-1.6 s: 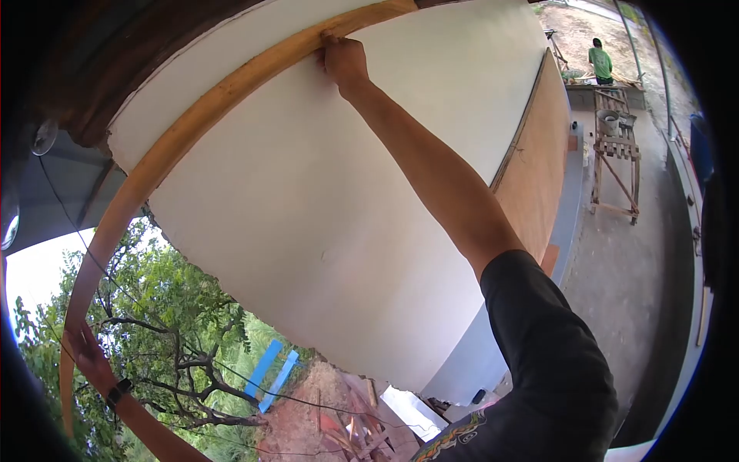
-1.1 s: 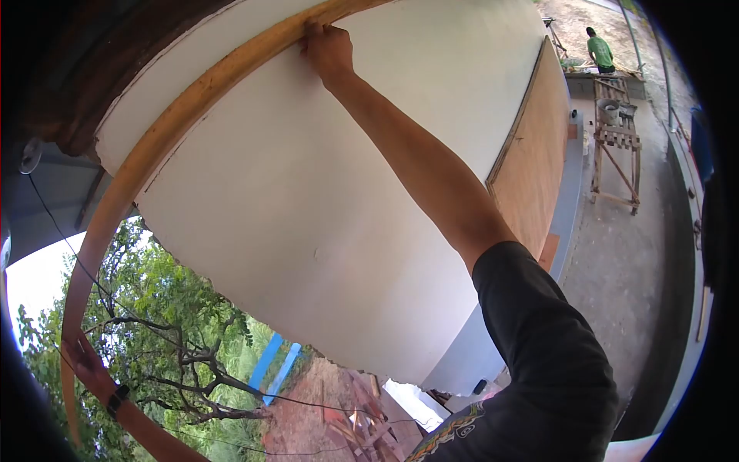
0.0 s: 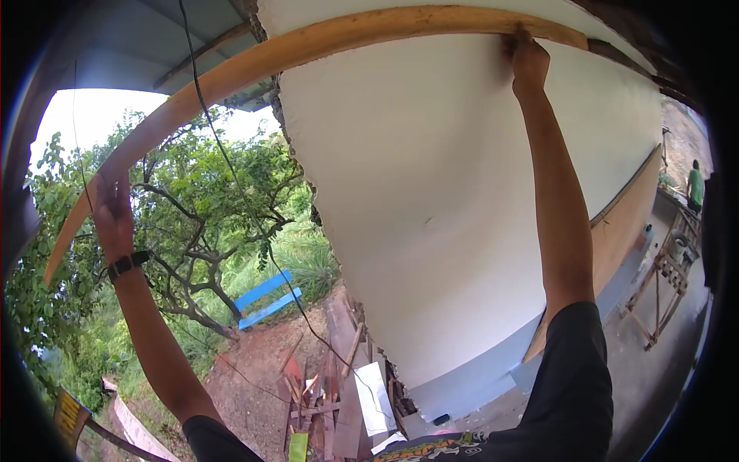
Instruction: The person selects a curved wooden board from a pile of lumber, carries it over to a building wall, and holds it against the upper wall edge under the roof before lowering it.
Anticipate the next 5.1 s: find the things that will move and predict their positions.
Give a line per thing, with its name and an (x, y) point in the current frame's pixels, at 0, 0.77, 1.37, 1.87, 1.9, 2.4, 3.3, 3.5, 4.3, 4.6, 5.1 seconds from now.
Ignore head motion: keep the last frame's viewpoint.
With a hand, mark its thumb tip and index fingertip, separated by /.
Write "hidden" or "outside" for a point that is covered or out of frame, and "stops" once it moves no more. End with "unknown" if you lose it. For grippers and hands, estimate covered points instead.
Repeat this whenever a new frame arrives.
long wooden board: (245, 69) (250, 64) (251, 65) (226, 77) (227, 77) (234, 74) (220, 86) (223, 85) (201, 96) (205, 93) (207, 92)
right hand: (520, 28)/(506, 36) (524, 27)/(507, 43) (522, 26)/(508, 38) (519, 25)/(505, 37) (519, 25)/(505, 37) (523, 27)/(506, 39) (521, 40)/(518, 30) (521, 40)/(520, 30) (521, 24)/(506, 42) stops

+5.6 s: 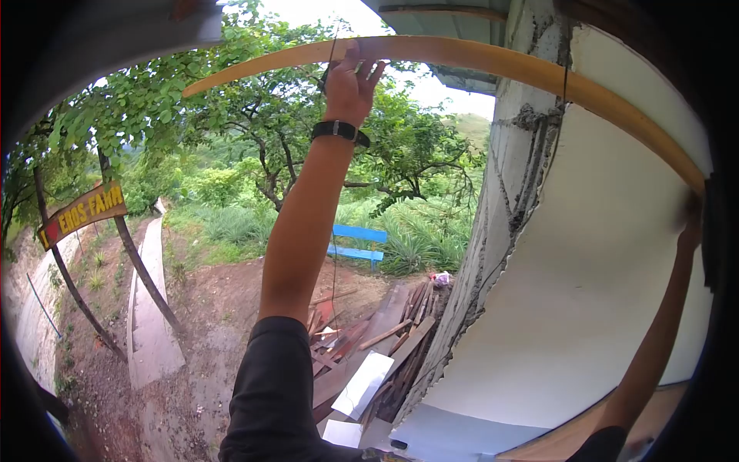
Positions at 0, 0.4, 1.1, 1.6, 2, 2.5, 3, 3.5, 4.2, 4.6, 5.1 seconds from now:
long wooden board: (502, 62) (524, 68) (562, 82) (557, 81) (540, 74) (506, 63) (510, 63) (500, 64) (560, 82) (574, 89) (563, 79)

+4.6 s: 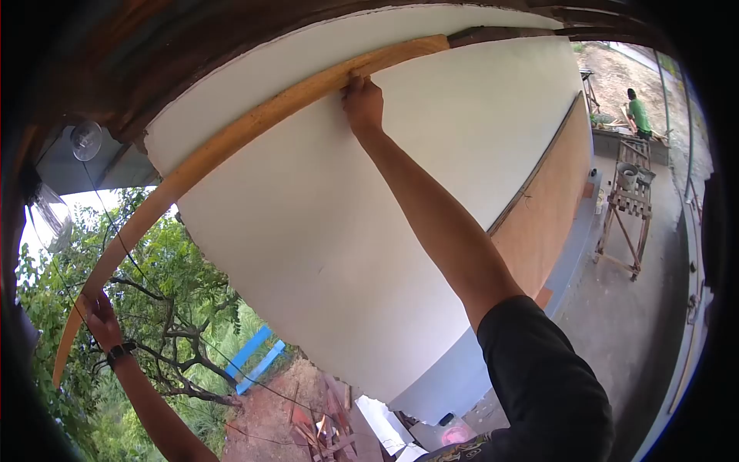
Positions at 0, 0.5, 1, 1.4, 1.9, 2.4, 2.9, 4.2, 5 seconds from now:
long wooden board: (167, 193) (158, 198) (150, 206) (149, 209) (150, 208) (158, 199) (158, 199) (159, 199) (137, 223)

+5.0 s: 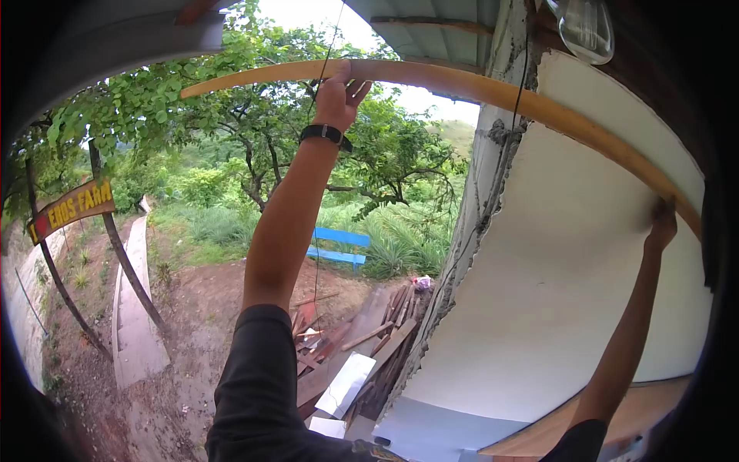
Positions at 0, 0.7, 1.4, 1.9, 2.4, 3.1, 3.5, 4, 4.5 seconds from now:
long wooden board: (476, 88) (482, 217) (421, 387) (432, 417) outside outside outside outside hidden
left hand: (343, 63)/(350, 64) (321, 166)/(332, 166) (362, 331)/(367, 318) (440, 459)/(443, 438) outside outside outside outside unknown
right hand: (670, 201)/(662, 196) (630, 272)/(663, 270) (456, 457)/(471, 439) outside outside outside unknown

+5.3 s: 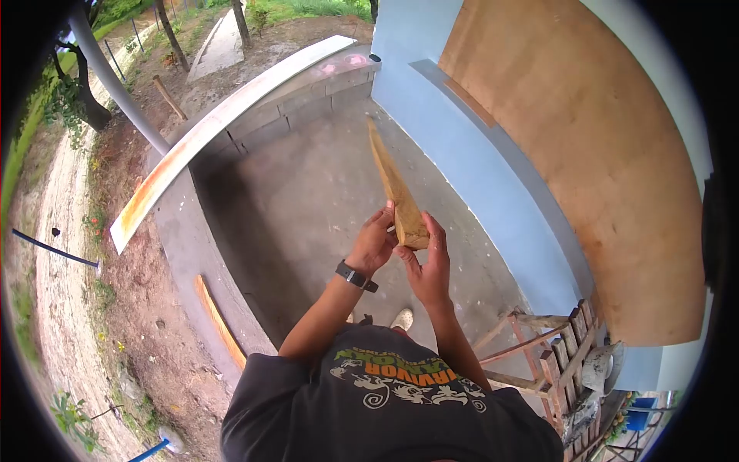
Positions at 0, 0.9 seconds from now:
left hand: (389, 205)/(409, 206) (381, 235)/(398, 230)
right hand: (397, 248)/(427, 214) (381, 256)/(411, 220)

